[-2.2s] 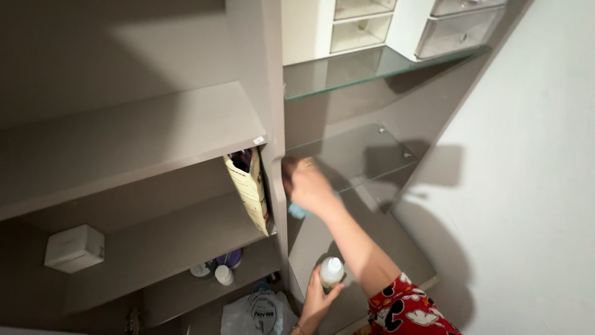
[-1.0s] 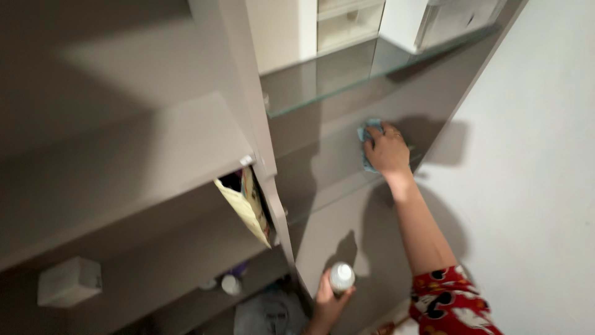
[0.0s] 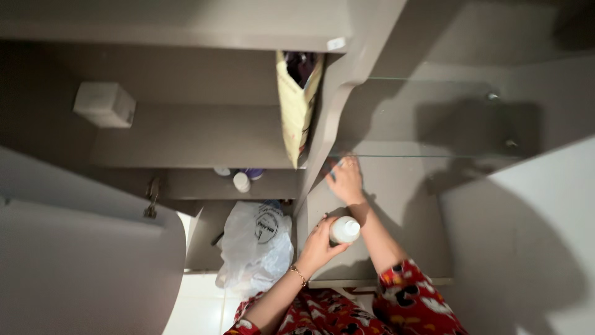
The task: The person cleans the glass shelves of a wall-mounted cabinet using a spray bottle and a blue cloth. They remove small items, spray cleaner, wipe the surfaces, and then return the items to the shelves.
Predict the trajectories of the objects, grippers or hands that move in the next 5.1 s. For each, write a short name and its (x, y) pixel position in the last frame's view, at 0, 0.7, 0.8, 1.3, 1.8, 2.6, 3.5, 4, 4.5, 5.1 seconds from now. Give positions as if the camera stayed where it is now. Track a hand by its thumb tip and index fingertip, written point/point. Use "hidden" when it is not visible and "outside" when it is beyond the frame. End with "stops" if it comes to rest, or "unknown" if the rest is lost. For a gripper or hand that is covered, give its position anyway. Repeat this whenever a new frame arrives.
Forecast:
blue cleaning cloth: (334, 173) (398, 236) (399, 238) (411, 253) (346, 287) (370, 270) (412, 227) (371, 236) stops
small white pill bottle: (242, 182) (237, 182) (238, 183) (270, 216) (323, 281) (350, 264) (420, 194) (409, 205) (389, 234) (121, 132)
left hand: (348, 245)/(336, 218) (252, 184)/(225, 184) (250, 182)/(229, 181) (277, 219)/(287, 196) (335, 293)/(346, 244) (359, 280)/(360, 252) (407, 149)/(431, 97) (388, 150)/(426, 152) (378, 187)/(393, 190) (146, 121)/(105, 121)
right hand: (326, 171)/(332, 160) (389, 240)/(393, 230) (389, 243)/(394, 233) (414, 261)/(422, 254) (343, 290)/(345, 286) (371, 278)/(377, 261) (426, 231)/(431, 213) (393, 235)/(409, 202) (382, 241)/(397, 206) (360, 230)/(377, 187)

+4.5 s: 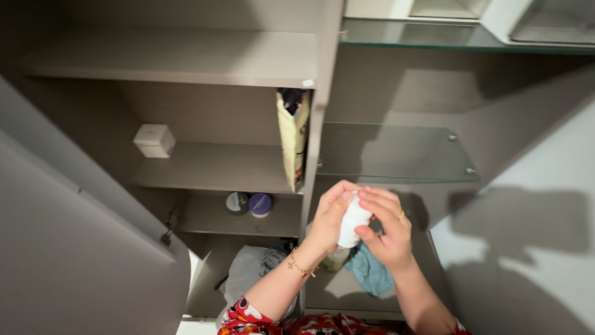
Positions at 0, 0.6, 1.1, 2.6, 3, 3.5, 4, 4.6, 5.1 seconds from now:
blue cleaning cloth: (370, 272) (370, 272) (374, 253) (314, 254) (425, 262) (413, 268) (362, 247) stops
spray bottle with white nozzle: (336, 259) (336, 259) (336, 259) (336, 259) (336, 259) (336, 259) (336, 259) (279, 220) (264, 160)
small white pill bottle: (354, 221) (163, 162) (144, 154) (254, 216) (379, 213) (385, 225) (369, 213) stops
pale yellow pouch: (294, 135) (294, 135) (294, 135) (351, 196) (445, 215) (434, 199) stops
left hand: (349, 192)/(362, 196) (181, 157)/(152, 156) (163, 158)/(128, 149) (265, 231)/(242, 204) (380, 228)/(382, 203) (379, 233)/(386, 210) (280, 213)/(276, 203) (181, 146)/(130, 139) (176, 135)/(152, 133)
right hand: (351, 228)/(360, 201) (345, 240)/(357, 203) (378, 254)/(389, 244) (362, 260)/(359, 239) (445, 256)/(446, 247) (424, 273)/(429, 260) (334, 261)/(363, 235) (285, 201)/(299, 170) (263, 138)/(271, 119)

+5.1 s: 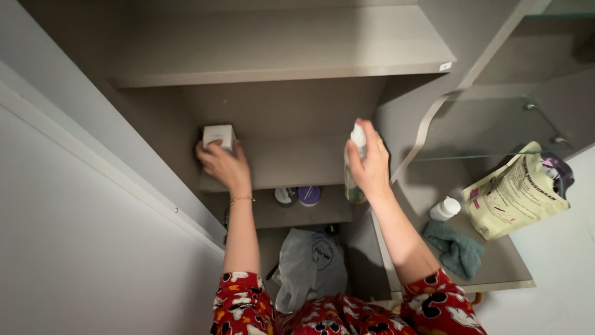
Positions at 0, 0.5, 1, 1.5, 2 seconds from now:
spray bottle with white nozzle: (355, 166) (346, 149) (361, 145) (479, 15) (508, 39)
small white box: (218, 140) (267, 199) (272, 218) (272, 219) (277, 218)
left hand: (240, 141)/(218, 141) (284, 208)/(255, 206) (288, 230)/(259, 228) (288, 233)/(259, 231) (292, 234)/(264, 230)
right hand: (351, 143)/(361, 122) (351, 120)/(363, 100) (345, 131)/(377, 102) outside outside

